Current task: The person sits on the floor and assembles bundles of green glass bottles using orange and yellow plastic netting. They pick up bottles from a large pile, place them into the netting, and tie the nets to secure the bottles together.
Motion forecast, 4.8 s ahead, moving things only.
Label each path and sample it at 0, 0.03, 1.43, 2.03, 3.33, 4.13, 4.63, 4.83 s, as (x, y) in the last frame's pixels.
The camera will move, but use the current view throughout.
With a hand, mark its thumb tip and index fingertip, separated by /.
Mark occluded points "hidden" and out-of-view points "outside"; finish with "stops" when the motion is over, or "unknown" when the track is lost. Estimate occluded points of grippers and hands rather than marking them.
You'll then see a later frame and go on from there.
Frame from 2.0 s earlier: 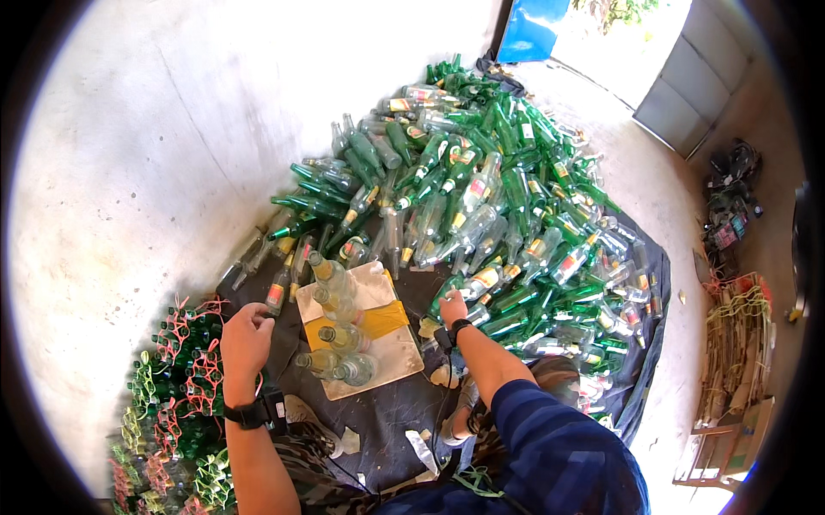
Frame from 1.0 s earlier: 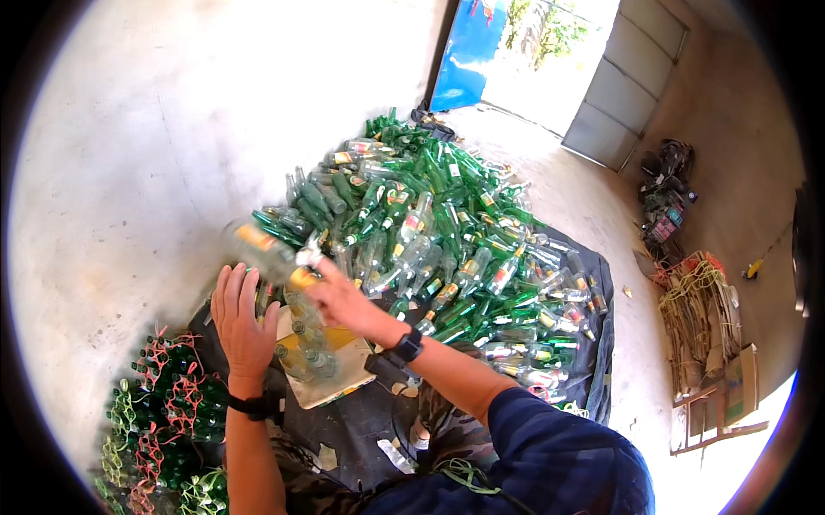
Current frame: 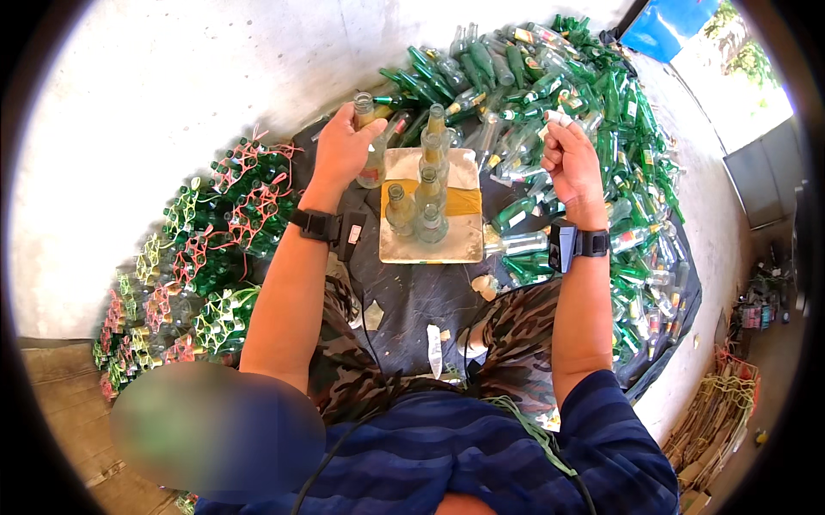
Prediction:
clear bottle with yellow and red label: (370, 148) (373, 150) (398, 180) stops
plain clear glass bottle: (520, 243) (520, 243) (520, 243) (520, 243) (520, 243) (520, 243) (530, 244) (539, 241)
small white paper scrap: (558, 118) (557, 118) (540, 125) (539, 129) hidden hidden hidden hidden
left hand: (382, 123)/(371, 117) (384, 125)/(373, 118) (408, 171)/(398, 163) (407, 173)/(401, 150) (370, 135)/(361, 123) (368, 147)/(362, 135) (379, 138)/(372, 130) (390, 134)/(385, 126)
right hand: (552, 123)/(546, 114) (550, 123)/(544, 115) (536, 130)/(530, 127) (534, 133)/(529, 132) (494, 261)/(489, 264) (483, 247)/(479, 255) (490, 253)/(492, 259) (506, 256)/(514, 253)

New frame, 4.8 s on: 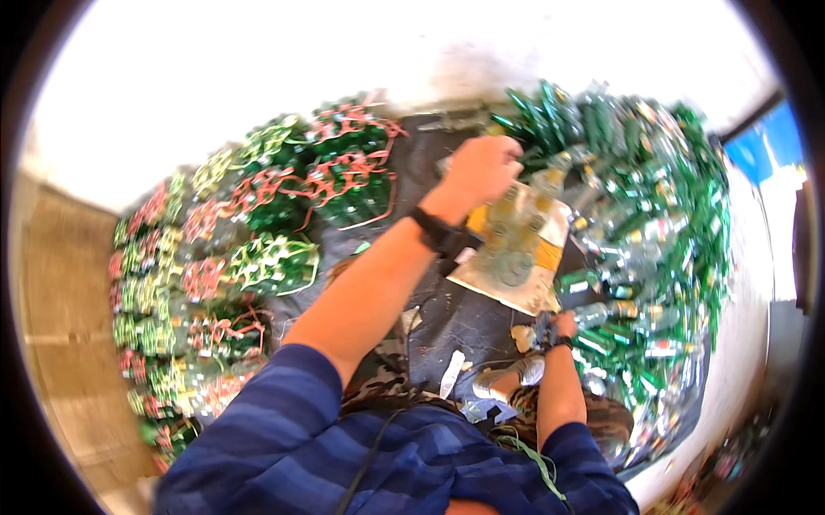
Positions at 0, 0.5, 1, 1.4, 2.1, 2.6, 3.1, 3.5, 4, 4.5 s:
plain clear glass bottle: (588, 315) (657, 237) (543, 114) (472, 121) (512, 150) (523, 174) (523, 185) stops
small white paper scrap: hidden hidden hidden hidden (650, 217) (648, 219) (655, 222) (657, 222) (668, 226) (695, 257)
left hand: (516, 166)/(513, 156) (549, 167)/(553, 157) (593, 200)/(594, 192) (546, 159)/(554, 146) (522, 137)/(516, 116) (526, 162)/(524, 147) (524, 174)/(523, 159) (523, 177)/(522, 164) (525, 173)/(519, 162) (535, 152)/(530, 129)
right hand: (551, 315)/(559, 315) (630, 264)/(629, 274) (590, 200)/(612, 173) (595, 194)/(609, 168) (640, 218)/(639, 212) (640, 220)/(637, 214) (646, 225)/(642, 219) (650, 221)/(644, 218) (660, 227)/(656, 226) (692, 253)/(690, 253)

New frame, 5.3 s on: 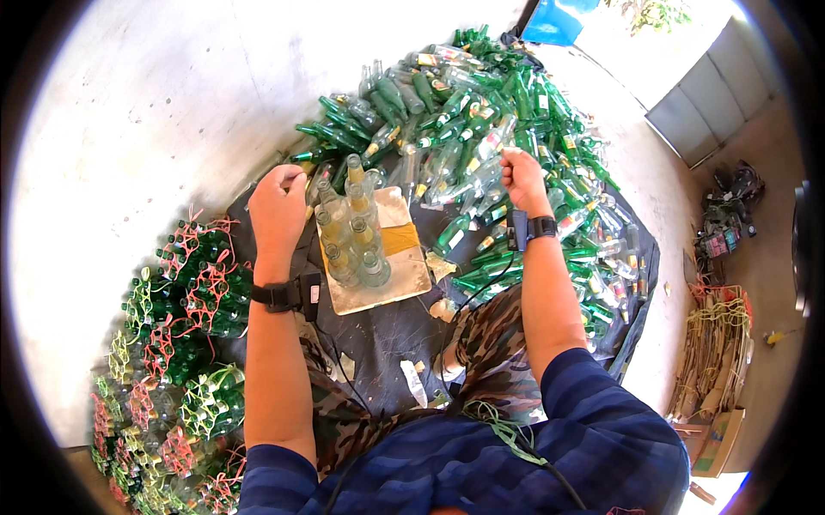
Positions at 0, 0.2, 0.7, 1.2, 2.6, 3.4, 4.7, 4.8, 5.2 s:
clear bottle with gold neck and red label: (491, 143) (491, 143) (491, 143) (491, 143) (491, 143) (489, 143) (440, 202) (437, 205) (418, 223)
left hand: (300, 177)/(298, 173) (294, 178)/(292, 174) (296, 175)/(294, 172) (284, 178)/(281, 175) (281, 179)/(277, 177) (284, 183)/(280, 180) (281, 170)/(277, 168) (284, 168)/(280, 167) (288, 173)/(284, 169)
right hand: (505, 150)/(505, 152) (503, 151)/(503, 154) (501, 156)/(501, 159) (492, 180)/(491, 184) (465, 168)/(467, 172) (487, 154)/(484, 158) (465, 183)/(465, 183) (461, 184)/(461, 184) (437, 192)/(446, 193)

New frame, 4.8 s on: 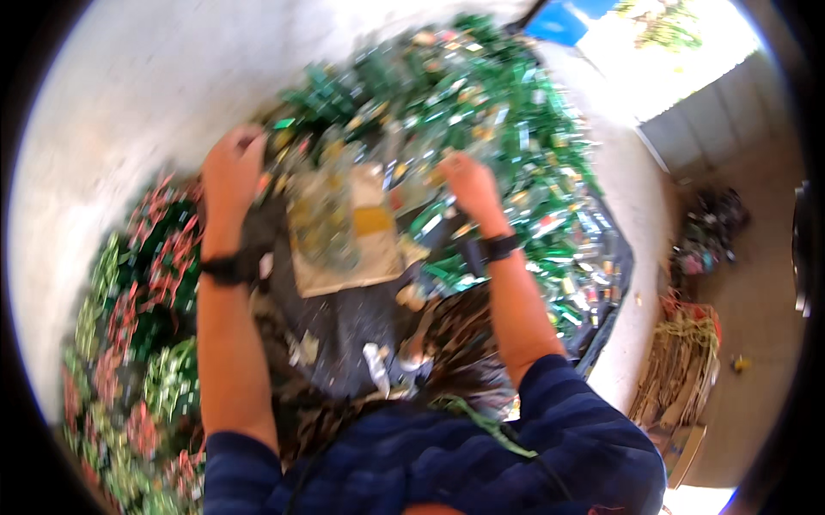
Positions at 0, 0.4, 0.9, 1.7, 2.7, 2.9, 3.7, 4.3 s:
clear bottle with gold neck and red label: (416, 189) (396, 206) (379, 224) (371, 231) stops
small white paper scrap: hidden hidden hidden hidden (414, 190) (448, 165) (472, 184) hidden
left hand: (258, 136)/(253, 135) (261, 143)/(258, 138) (258, 143)/(257, 140) (269, 147)/(269, 143) (278, 155)/(275, 151) (277, 153)/(274, 148) (279, 154)/(275, 149) (273, 158)/(268, 156)
right hand: (444, 170)/(444, 170) (418, 176)/(428, 178) (388, 198)/(403, 196) (368, 217)/(385, 208) (408, 211)/(416, 196) (440, 180)/(446, 176) (466, 186)/(468, 193) (447, 190)/(446, 195)

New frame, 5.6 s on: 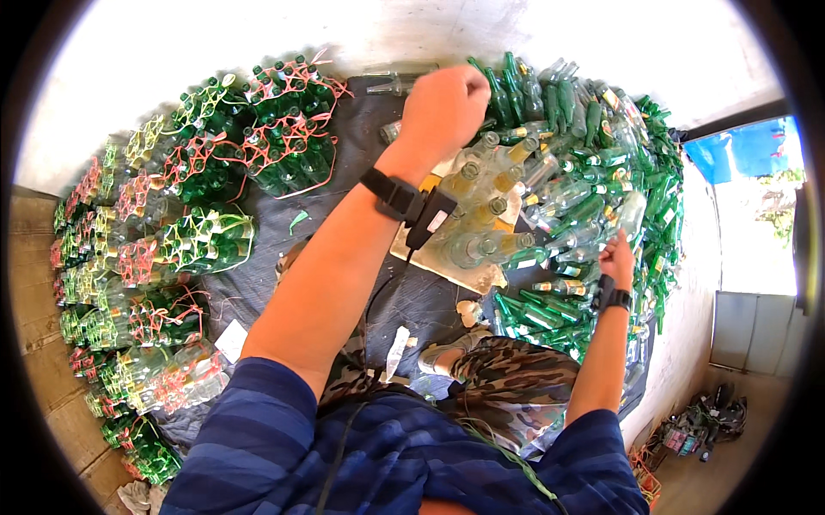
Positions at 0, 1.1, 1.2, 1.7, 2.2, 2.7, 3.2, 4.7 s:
clear glass bottle: (628, 218) (550, 215) (545, 215) (543, 206) (535, 206) (532, 221) (526, 222) (521, 215)
left hand: (480, 91)/(477, 91) (458, 55)/(460, 56) (460, 56)/(464, 56) (475, 58)/(473, 60) (474, 62)/(476, 65) (466, 62)/(469, 67) (467, 62)/(464, 66) (485, 84)/(481, 84)
right hand: (622, 228)/(616, 241) (575, 228)/(580, 238) (574, 228)/(579, 238) (570, 225)/(573, 234) (567, 218)/(572, 224) (549, 211)/(563, 208) (534, 209)/(551, 208) (521, 210)/(537, 205)

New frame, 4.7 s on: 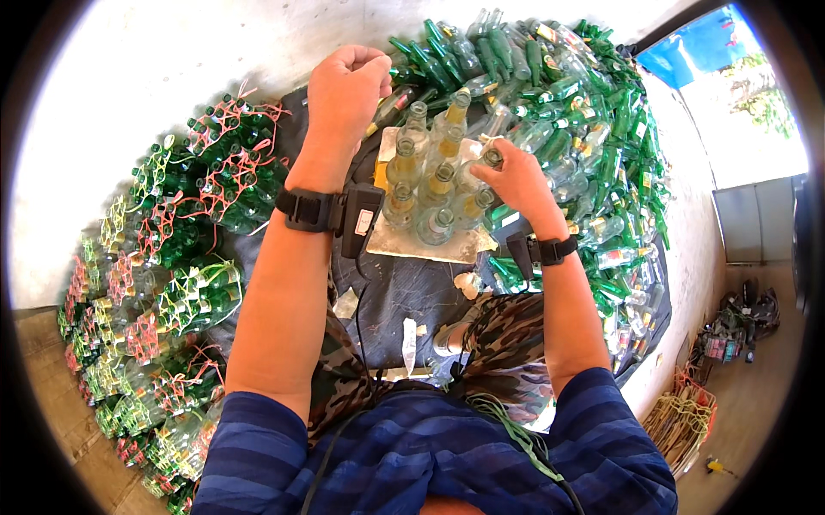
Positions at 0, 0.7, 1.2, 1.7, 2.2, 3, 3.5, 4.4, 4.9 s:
clear bottle with gold neck label: (599, 230) (599, 230) (599, 230) (599, 230) (599, 230) (599, 230) (609, 231) (584, 176) (533, 140)
small white paper scrap: (487, 142) (511, 154) (525, 162) (567, 212) hidden hidden hidden hidden hidden
left hand: (386, 59)/(385, 60) (359, 56)/(358, 57) (354, 59)/(353, 59) (358, 60)/(357, 61) (359, 62)/(357, 63) (369, 64)/(365, 67) (371, 65)/(369, 66) (401, 61)/(399, 63) (403, 63)/(403, 64)
right hand: (475, 169)/(492, 159) (481, 181)/(492, 159) (515, 182)/(523, 170) (558, 228)/(556, 217) (565, 255)/(563, 254) (568, 239)/(569, 236) (596, 231)/(594, 230) (628, 175)/(621, 174) (580, 129)/(579, 131)

